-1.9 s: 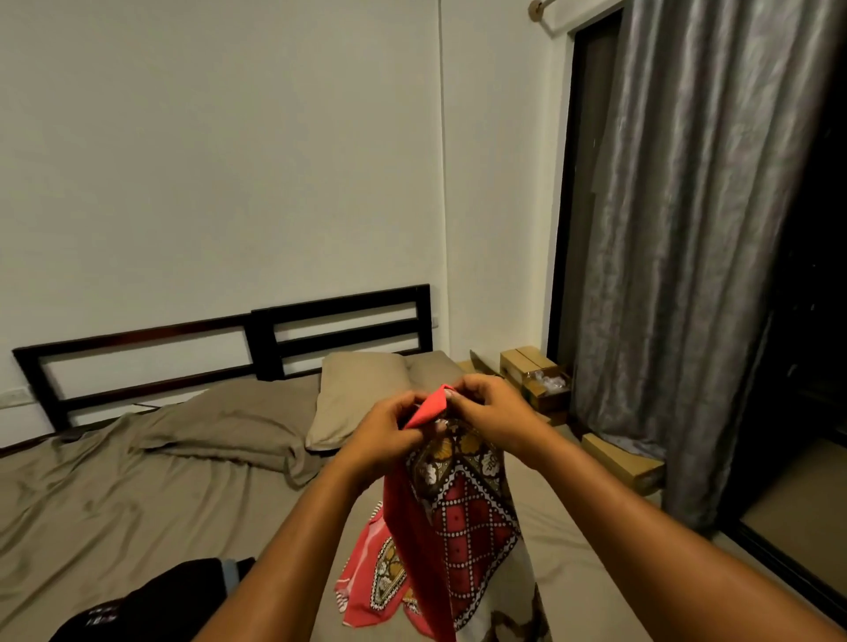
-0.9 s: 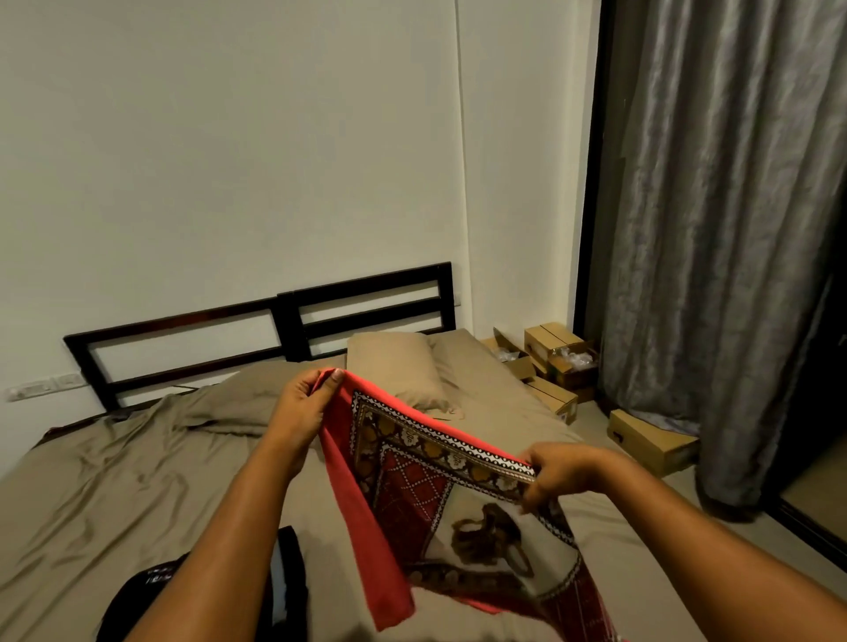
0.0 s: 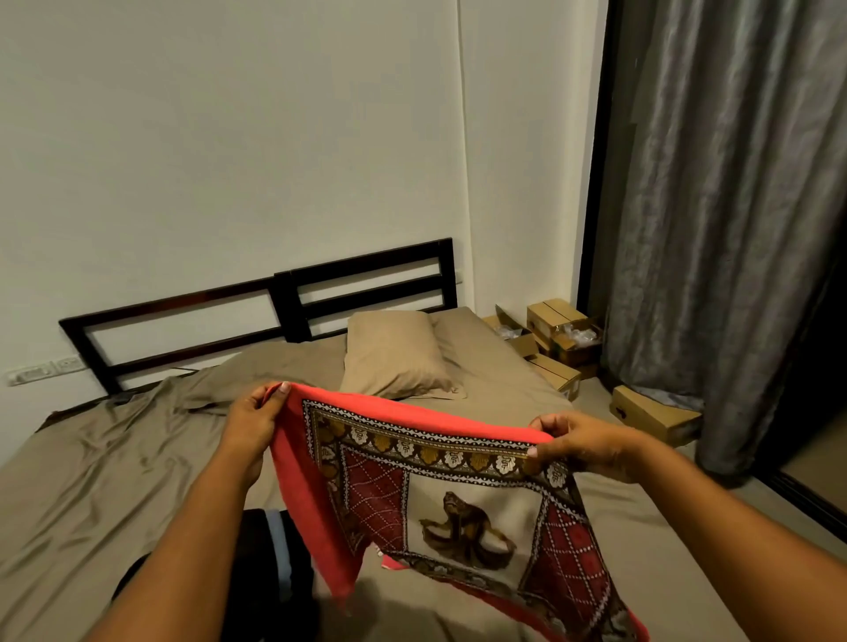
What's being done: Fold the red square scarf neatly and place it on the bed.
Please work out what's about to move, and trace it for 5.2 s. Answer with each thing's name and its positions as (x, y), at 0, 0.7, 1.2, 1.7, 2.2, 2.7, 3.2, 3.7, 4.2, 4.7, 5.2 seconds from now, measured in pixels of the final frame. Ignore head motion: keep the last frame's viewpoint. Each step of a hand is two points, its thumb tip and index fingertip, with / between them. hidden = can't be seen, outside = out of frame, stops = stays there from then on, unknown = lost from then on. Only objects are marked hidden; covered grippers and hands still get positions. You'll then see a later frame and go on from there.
red patterned square scarf: (450, 510) (446, 458) (458, 476) (500, 601) (432, 436) (455, 516) outside (488, 603) (494, 600) (494, 589) (515, 620)
left hand: (288, 385)/(295, 389) (286, 390)/(296, 393) (301, 516)/(310, 507) outside (295, 386)/(307, 389) (290, 559)/(303, 556) outside (343, 598)/(341, 616) outside (380, 622)/(373, 626) (327, 633)/outside
right hand: (530, 460)/(524, 450) (560, 382)/(543, 375) (577, 511)/(562, 483) outside (564, 408)/(552, 399) (589, 572)/(584, 543) outside (639, 603)/(630, 583) (594, 614)/(621, 626) (603, 577)/(601, 580) (657, 597)/(655, 594)

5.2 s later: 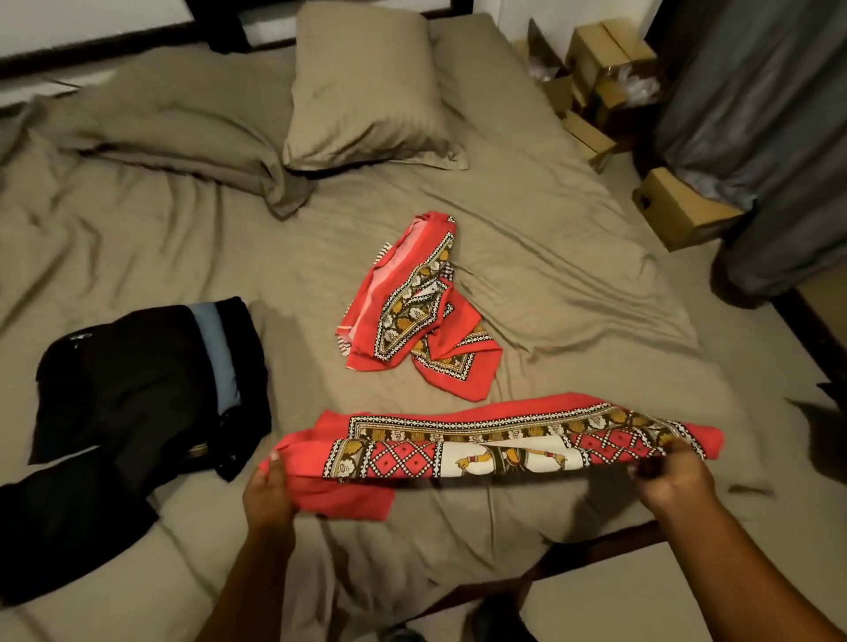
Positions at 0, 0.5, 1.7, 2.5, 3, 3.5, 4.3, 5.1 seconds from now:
red patterned square scarf: (490, 446) (498, 471) (468, 370) (468, 453) (362, 464) (352, 468) (414, 452) (372, 471)
left hand: (276, 448)/(292, 451) (285, 493)/(289, 511) (238, 396)/(269, 385) (369, 448)/(364, 455) (321, 481)/(330, 472) (332, 470)/(316, 440) (411, 440)/(417, 437) (348, 459)/(347, 464)
right hand: (654, 437)/(648, 428) (670, 453)/(648, 438) (673, 355)/(648, 341) (618, 431)/(612, 409) (308, 541)/(316, 498) (422, 479)/(444, 465) (400, 502)/(398, 457) (398, 480)/(390, 436)

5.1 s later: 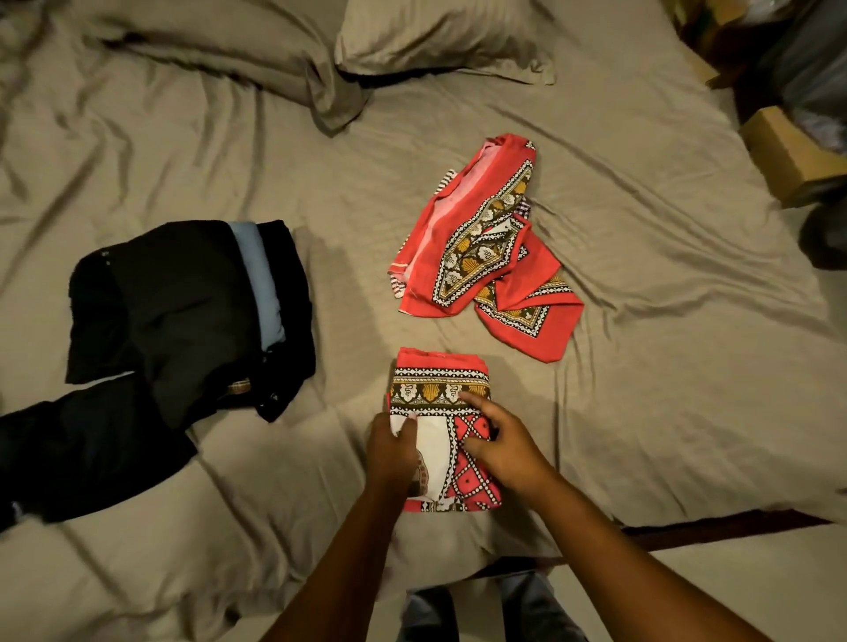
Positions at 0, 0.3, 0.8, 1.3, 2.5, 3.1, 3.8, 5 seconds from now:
red patterned square scarf: (443, 430) (367, 380) (359, 383) (381, 381) stops
red patterned square scarf: (486, 245) (486, 245) (485, 239) (483, 243) (778, 299) (786, 314) outside (560, 366)
left hand: (403, 411)/(401, 416) (341, 381)/(320, 365) (415, 375)/(404, 335) (473, 342)/(453, 318) (677, 102)/(738, 16) unknown
right hand: (461, 440)/(454, 391) (397, 396)/(394, 346) (469, 310)/(470, 282) (493, 291)/(493, 281) outside unknown

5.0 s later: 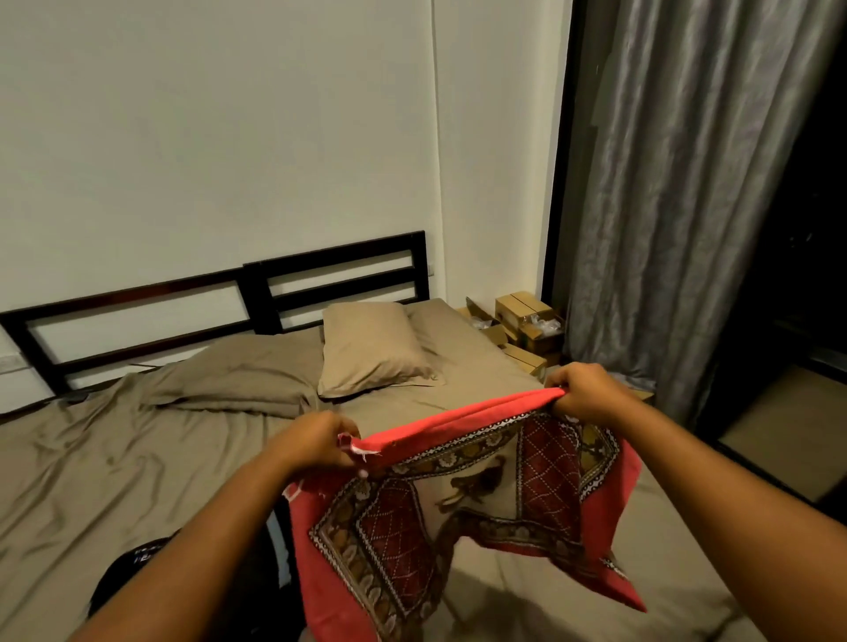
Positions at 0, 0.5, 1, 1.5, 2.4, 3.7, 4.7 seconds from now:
red patterned square scarf: (457, 503) (460, 482) (490, 471) (509, 409) (544, 539) (528, 520) (508, 532)
left hand: (355, 466)/(352, 453) (339, 460)/(349, 451) (349, 439)/(349, 438) (370, 462)/(376, 427) (448, 594)/(427, 595) (629, 485)/(604, 486) (478, 456)/(480, 458)
right hand: (550, 406)/(547, 408) (613, 427)/(610, 416) (615, 377)/(600, 377) (642, 407)/(625, 386) (610, 569)/(596, 533) (632, 539)/(618, 518) outside/(511, 584)

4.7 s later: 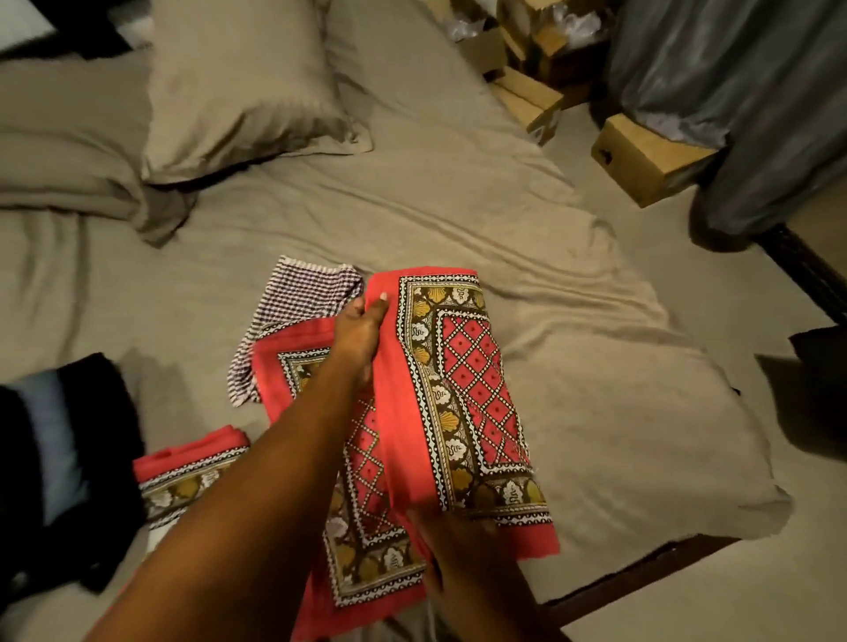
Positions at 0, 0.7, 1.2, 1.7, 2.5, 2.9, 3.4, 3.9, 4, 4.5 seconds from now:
red patterned square scarf: (417, 430) (389, 440) (388, 446) (397, 445) (387, 308) (447, 464) (446, 461) (438, 430) (439, 420) (437, 428)
left hand: (389, 297)/(394, 297) (276, 365)/(253, 351) (349, 472)/(317, 432) (308, 441)/(306, 463) (217, 308)/(246, 322) (343, 553)/(343, 600) (364, 590)/(370, 540) (325, 419)/(333, 419) (327, 399)/(332, 401) (388, 439)/(346, 416)
right hand: (416, 613)/(402, 521) (308, 589)/(310, 536) (422, 536)/(437, 473) (441, 412)/(447, 413) (536, 293)/(507, 302) (547, 532)/(541, 527) (557, 571)/(538, 531) (531, 394)/(530, 392) (526, 379)/(526, 380) (432, 474)/(435, 425)

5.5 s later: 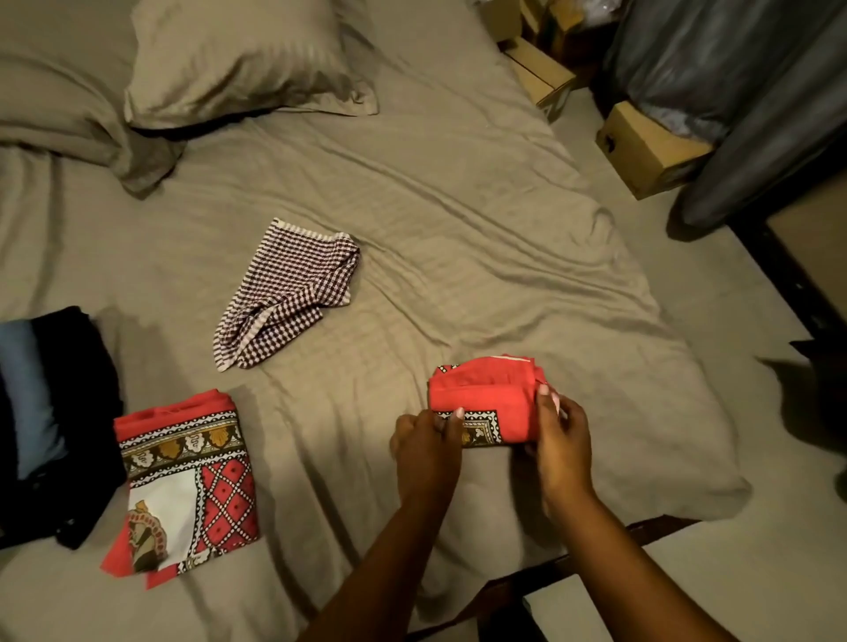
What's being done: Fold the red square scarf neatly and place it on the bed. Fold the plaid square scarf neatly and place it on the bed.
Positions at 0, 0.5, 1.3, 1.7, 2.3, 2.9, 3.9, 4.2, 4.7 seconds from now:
red patterned square scarf: (487, 402) (392, 442) outside outside stops
plaid square scarf: (287, 289) (287, 289) (287, 289) (275, 311) (384, 469) (429, 407) (297, 300) (390, 315) (401, 264)
left hand: (460, 415)/(440, 427) (390, 438)/(386, 423) (168, 470)/(150, 440) (243, 439)/(221, 401) (277, 396)/(302, 399) unknown
right hand: (539, 390)/(534, 395) (449, 420)/(447, 404) (248, 392)/(242, 370) (251, 387)/(257, 361) (348, 367)/(344, 380) unknown

